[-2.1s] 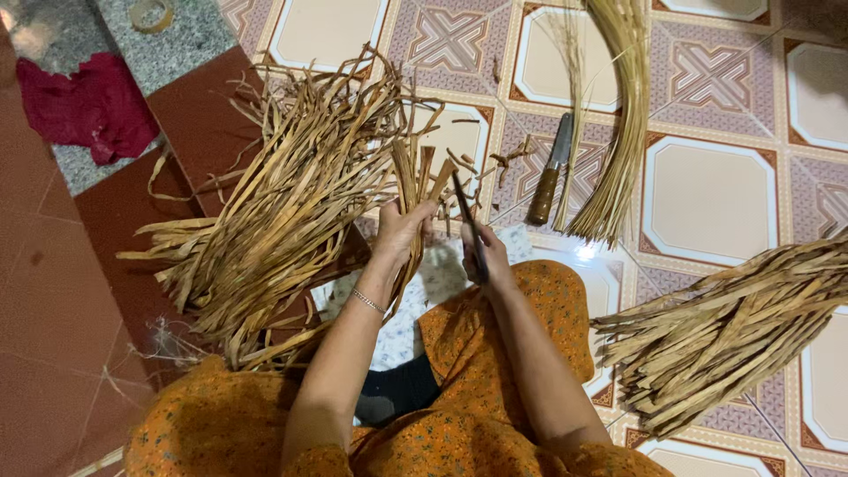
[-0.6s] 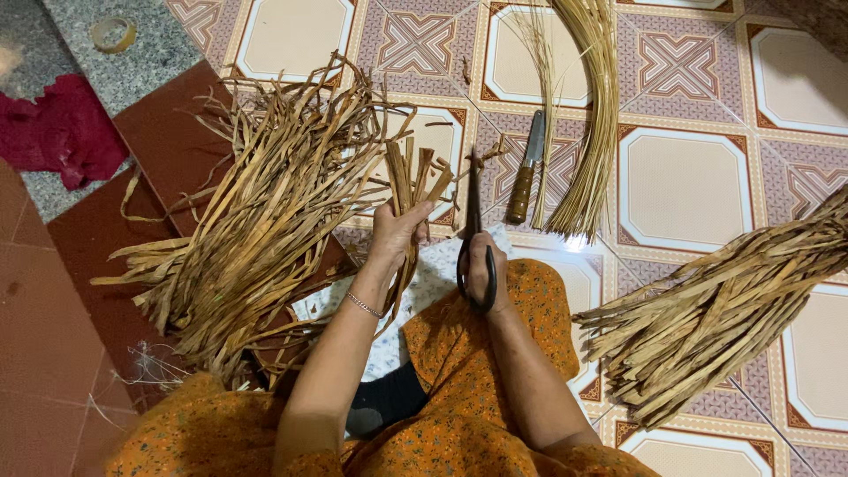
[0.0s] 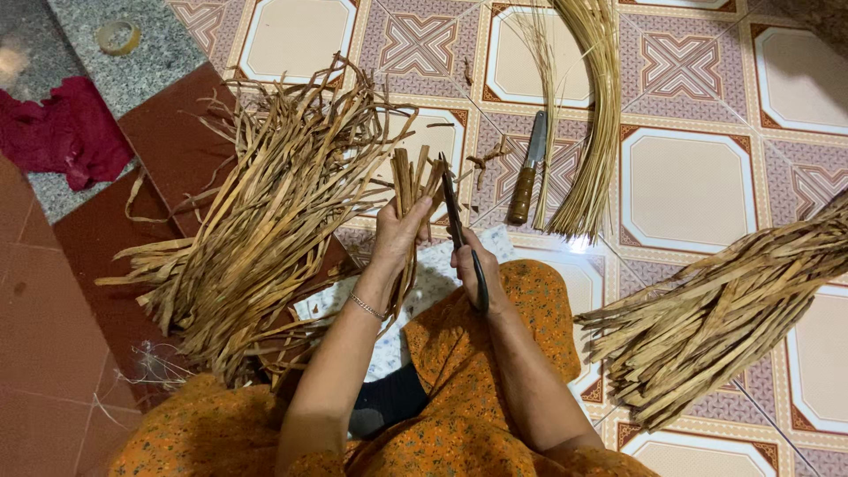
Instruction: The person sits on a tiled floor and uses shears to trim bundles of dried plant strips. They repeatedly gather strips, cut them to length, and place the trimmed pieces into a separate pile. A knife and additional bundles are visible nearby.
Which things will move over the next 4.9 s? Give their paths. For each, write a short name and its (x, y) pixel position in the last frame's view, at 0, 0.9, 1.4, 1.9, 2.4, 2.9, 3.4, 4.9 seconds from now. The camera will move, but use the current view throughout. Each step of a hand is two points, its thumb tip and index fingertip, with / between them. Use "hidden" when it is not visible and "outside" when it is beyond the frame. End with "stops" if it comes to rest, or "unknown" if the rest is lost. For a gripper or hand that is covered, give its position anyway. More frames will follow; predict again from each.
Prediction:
black metal shears: (460, 236) (460, 236) (468, 231) (459, 235) (459, 235) (499, 227) (477, 232) (463, 234)
left hand: (428, 201)/(429, 203) (423, 200)/(425, 218) (426, 206)/(426, 224) (423, 212)/(421, 203) (428, 214)/(427, 209) (437, 213)/(436, 203) (428, 210)/(427, 205) (435, 212)/(428, 202)
right hand: (464, 245)/(457, 225) (466, 246)/(451, 235) (470, 238)/(459, 227) (468, 238)/(450, 232) (466, 239)/(451, 235) (508, 228)/(475, 230) (483, 231)/(465, 241) (470, 232)/(455, 244)

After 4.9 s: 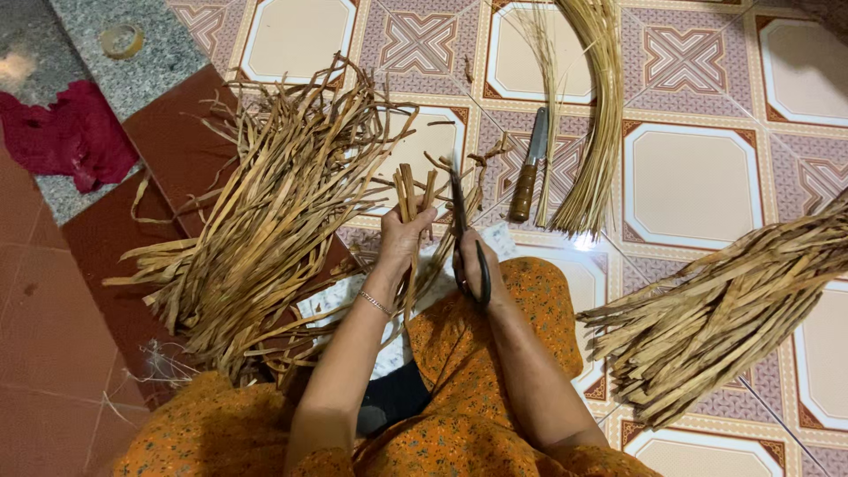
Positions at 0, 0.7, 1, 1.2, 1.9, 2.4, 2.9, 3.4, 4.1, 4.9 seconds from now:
left hand: (433, 212)/(427, 203) (430, 212)/(429, 203) (430, 212)/(429, 207) (433, 210)/(429, 203) (426, 200)/(428, 201) (431, 205)/(428, 205) (432, 207)/(432, 207) (418, 196)/(427, 191) (424, 201)/(422, 206) (425, 200)/(424, 208)
right hand: (468, 231)/(455, 244) (458, 238)/(452, 243) (482, 228)/(460, 239) (484, 226)/(462, 236) (464, 235)/(451, 242) (458, 237)/(450, 228) (472, 233)/(457, 244) (463, 236)/(450, 234) (459, 239)/(447, 231) (454, 242)/(451, 251)

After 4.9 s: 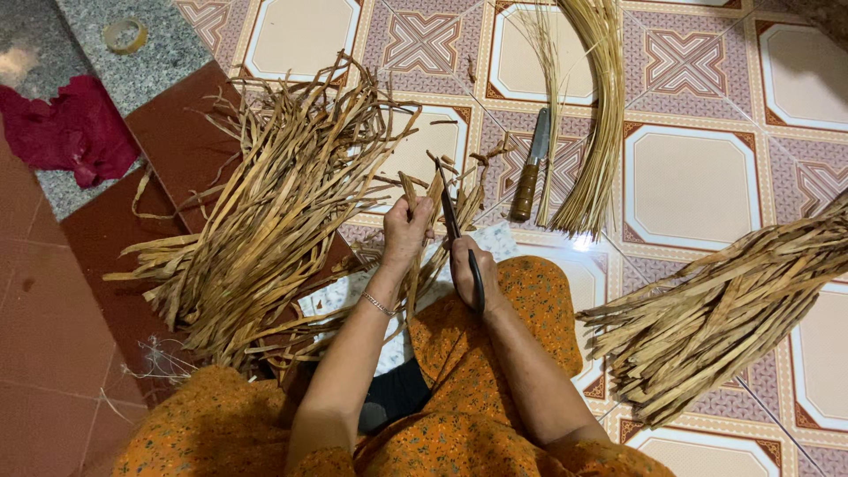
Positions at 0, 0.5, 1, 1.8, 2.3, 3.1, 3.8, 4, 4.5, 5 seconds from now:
black metal shears: (454, 235) (456, 233) (520, 219) (478, 216) (443, 241) (438, 228) stops
small bundle of dried plant strips: (419, 252) (421, 249) (425, 247) (412, 229) (409, 236) (432, 251) (426, 243) (445, 238) (478, 258) (481, 260)
left hand: (430, 200)/(429, 207) (431, 206)/(429, 215) (441, 213)/(421, 205) (424, 234)/(418, 219) (423, 246)/(419, 238) (448, 249)/(451, 247) (475, 277)/(454, 248) (490, 294)/(491, 261) (354, 221)/(363, 229) (363, 214)/(381, 216)
right hand: (458, 242)/(454, 251) (470, 235)/(449, 243) (546, 217)/(503, 213) (465, 221)/(480, 217) (446, 221)/(450, 224) (469, 191)/(448, 171) (505, 178)/(478, 187) (539, 181)/(516, 187) (653, 233)/(627, 238) (679, 250)/(660, 260)

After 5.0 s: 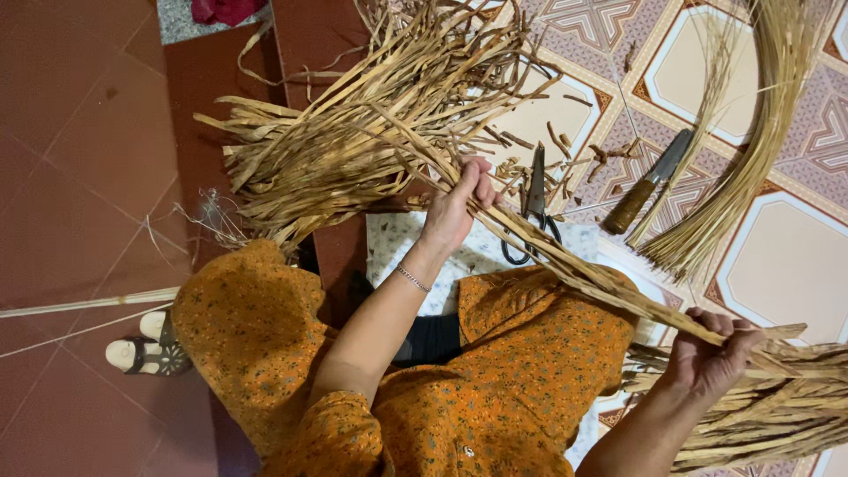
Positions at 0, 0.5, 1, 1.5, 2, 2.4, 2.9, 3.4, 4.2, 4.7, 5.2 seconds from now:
black metal shears: (534, 207) (534, 207) (534, 207) (530, 225) (524, 224) (537, 223) (543, 234) (541, 235) (550, 234) (542, 232) (543, 233)
small bundle of dried plant strips: (556, 258) (536, 268) (462, 216) (476, 227) (488, 227) (487, 228) stops
left hand: (469, 164)/(485, 173) (471, 158)/(480, 167) (486, 140)/(497, 141) (529, 153)/(524, 159) (518, 144)/(548, 152) (526, 152)/(538, 147) (522, 148)/(520, 140) (531, 155)/(529, 151) (532, 166)/(525, 161) (531, 169)/(535, 170) (537, 173)/(535, 172)
right hand: (765, 336)/(738, 336) (739, 337)/(715, 337) (440, 344)/(434, 319) (513, 246)/(521, 234) (523, 236)/(541, 226) (526, 219)/(548, 221) (535, 255)/(537, 222) (541, 249)/(529, 236) (534, 258)/(559, 224) (535, 250)/(546, 226) (547, 251)/(538, 235)

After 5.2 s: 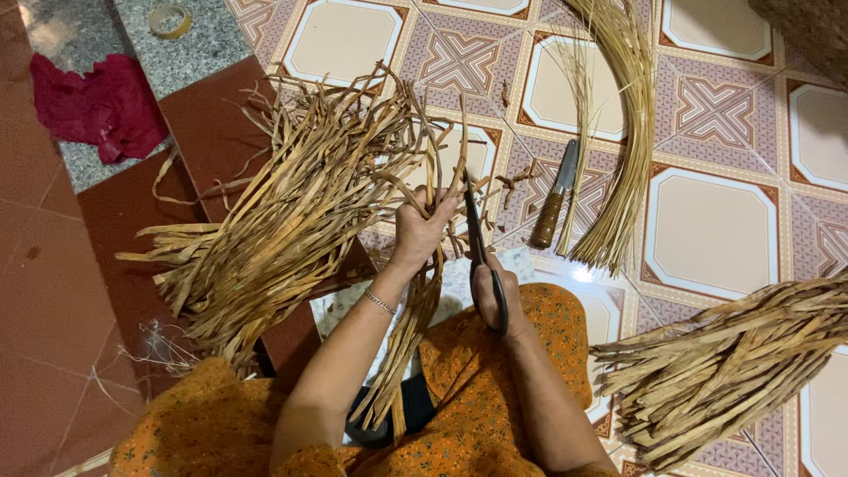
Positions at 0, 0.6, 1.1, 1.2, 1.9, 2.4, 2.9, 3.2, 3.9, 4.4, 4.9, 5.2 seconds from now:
black metal shears: (478, 249) (457, 244) stops
small bundle of dried plant strips: (429, 265) (414, 255) (415, 237) (405, 246) (482, 250) (504, 257) (749, 309) (739, 323) (733, 333) hidden hidden hidden
left hand: (454, 199)/(453, 198) (442, 184)/(431, 171) (409, 148)/(432, 163) (378, 133)/(401, 145) (410, 238)/(409, 253) (457, 343)/(463, 330) (632, 353)/(638, 333) (646, 369)/(638, 349) (629, 348)/(631, 333) (616, 303)/(620, 299) (573, 269)/(577, 265) (539, 264)/(540, 260)
right hand: (485, 265)/(476, 252) (452, 256)/(471, 241) (419, 302)/(434, 230) (395, 309)/(399, 279) (472, 246)/(465, 248) (533, 192)/(531, 189) unknown

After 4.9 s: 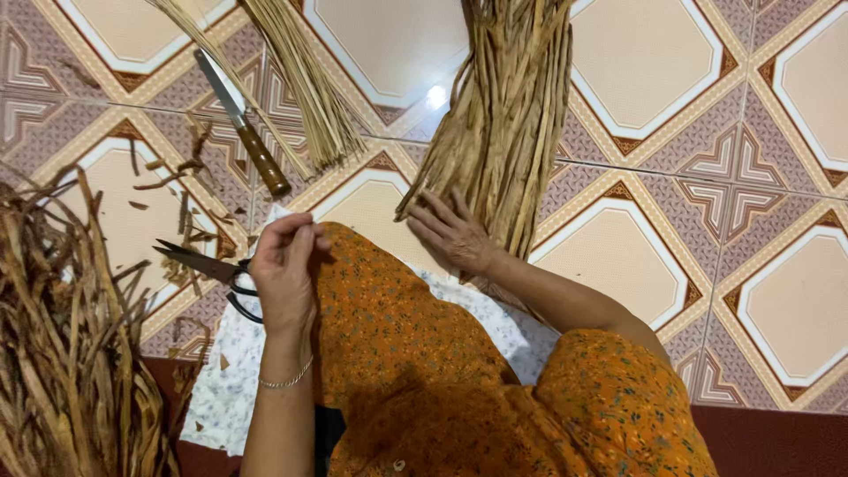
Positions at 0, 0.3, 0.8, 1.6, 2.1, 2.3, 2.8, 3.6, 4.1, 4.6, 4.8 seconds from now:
small bundle of dried plant strips: hidden hidden hidden hidden (69, 384) (51, 390) (169, 403) (219, 283) (107, 286) (113, 294) (135, 290)
left hand: (307, 228)/(308, 218) (284, 248)/(283, 241) (193, 299)/(190, 294) (110, 391)/(72, 397) (110, 394)/(67, 402) (78, 419)/(61, 411) (204, 322)/(200, 314) (227, 366)/(228, 371) (194, 354)/(201, 336) (133, 291)/(128, 281) (166, 282)/(169, 264)
right hand: (423, 240)/(408, 217) (411, 246)/(393, 218) (338, 217)/(323, 206) (205, 242)/(212, 245) (214, 266)/(217, 262) (217, 273)/(223, 265) (181, 278)/(191, 294) (219, 141)/(201, 135) outside (210, 300)/(210, 314) (209, 293)/(208, 306)

